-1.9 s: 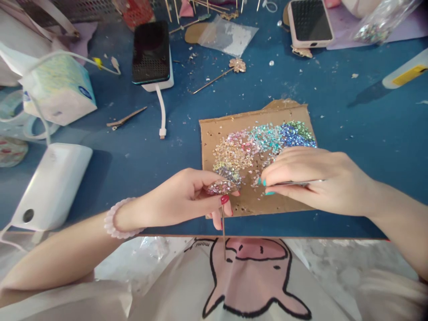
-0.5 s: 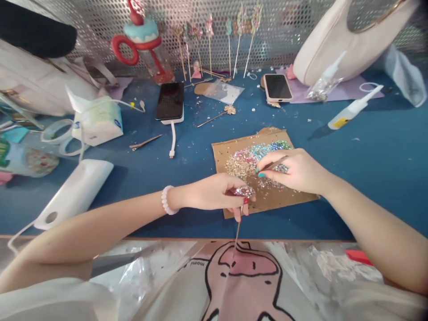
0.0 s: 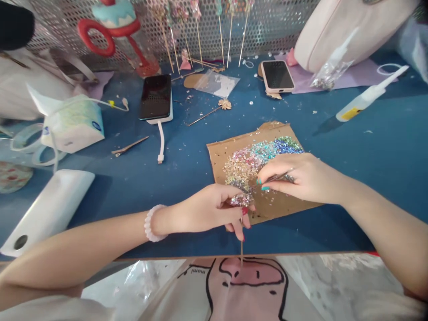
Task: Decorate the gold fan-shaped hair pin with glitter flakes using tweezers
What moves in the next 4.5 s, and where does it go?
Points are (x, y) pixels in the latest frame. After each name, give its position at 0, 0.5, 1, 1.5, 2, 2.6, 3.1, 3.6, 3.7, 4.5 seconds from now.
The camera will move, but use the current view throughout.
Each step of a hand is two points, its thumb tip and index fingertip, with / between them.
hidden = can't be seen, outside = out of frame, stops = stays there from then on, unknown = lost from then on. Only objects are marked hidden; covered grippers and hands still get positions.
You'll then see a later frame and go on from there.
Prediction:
metal tweezers: (278, 177) (281, 178) (281, 179) (281, 178) (282, 178) (292, 183) (274, 181) (276, 180) (280, 179) (286, 202)
right hand: (265, 184)/(263, 186) (265, 183)/(264, 188) (265, 184)/(264, 189) (266, 184)/(265, 188) (266, 184)/(266, 187) (267, 187)/(266, 192) (259, 185)/(258, 188) (259, 185)/(258, 189) (261, 184)/(260, 189) (260, 199)/(256, 207)

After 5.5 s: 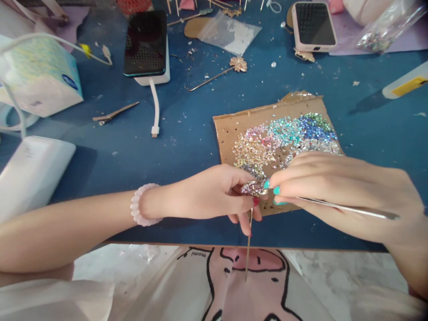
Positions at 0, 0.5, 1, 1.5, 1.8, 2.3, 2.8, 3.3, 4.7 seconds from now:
metal tweezers: (328, 204) (326, 213) (326, 214) (327, 219) (335, 229) (345, 219) (338, 166) (334, 168) (336, 152)
right hand: (286, 191)/(280, 202) (288, 194)/(277, 200) (289, 194)/(278, 199) (290, 197)/(280, 205) (297, 204)/(280, 210) (294, 202)/(283, 209) (309, 169)/(306, 173) (308, 173)/(305, 177) (318, 155)/(306, 158)

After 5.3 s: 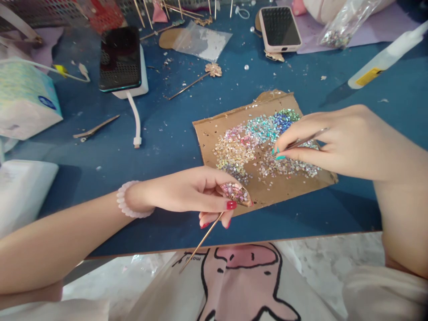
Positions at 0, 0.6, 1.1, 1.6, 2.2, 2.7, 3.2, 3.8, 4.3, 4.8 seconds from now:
metal tweezers: (302, 142) (307, 142) (312, 144) (315, 147) (319, 147) (324, 140) (329, 142) (321, 143) (326, 139) (326, 140)
right hand: (284, 149)/(282, 151) (295, 149)/(287, 151) (294, 153)/(288, 154) (300, 152)/(292, 154) (308, 155)/(298, 152) (311, 146)/(299, 147) (313, 152)/(301, 147) (307, 148)/(297, 148) (311, 144)/(299, 144) (314, 148)/(300, 144)

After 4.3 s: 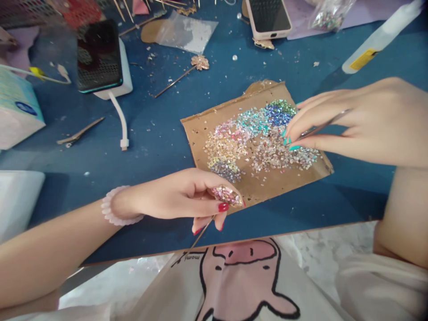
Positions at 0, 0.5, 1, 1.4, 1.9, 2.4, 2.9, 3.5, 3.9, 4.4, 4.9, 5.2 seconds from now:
metal tweezers: (318, 128) (318, 130) (319, 129) (319, 128) (317, 130) (317, 130) (317, 129) (318, 129) (319, 130) (317, 153) (291, 176) (291, 177)
right hand: (302, 136)/(291, 136) (305, 140)/(293, 136) (303, 138)/(290, 135) (302, 137)/(289, 136) (302, 138)/(288, 138) (301, 136)/(287, 137) (302, 137)/(292, 138) (301, 136)/(292, 137) (300, 136)/(292, 137) (288, 162)/(284, 164) (269, 183)/(274, 190) (270, 184)/(275, 191)

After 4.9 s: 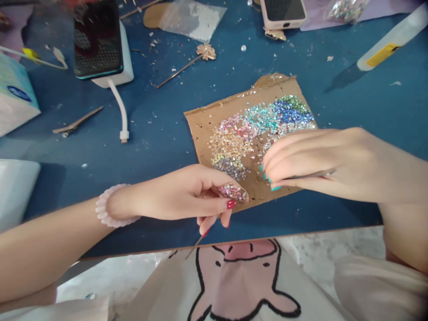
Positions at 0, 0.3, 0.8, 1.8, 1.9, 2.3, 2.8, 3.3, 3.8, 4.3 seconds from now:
left hand: (234, 204)/(241, 213) (235, 203)/(239, 214) (236, 205)/(241, 214) (235, 204)/(240, 213) (235, 205)/(240, 213) (235, 204)/(239, 213) (235, 205)/(235, 217) (235, 205)/(230, 220) (236, 204)/(230, 222) (240, 204)/(227, 224)
right hand: (278, 184)/(283, 190) (279, 185)/(284, 192) (279, 183)/(283, 193) (278, 181)/(279, 192) (278, 182)/(279, 191) (278, 181)/(279, 189) (277, 183)/(277, 189) (278, 182)/(279, 189) (275, 184)/(275, 191) (275, 187)/(274, 191)

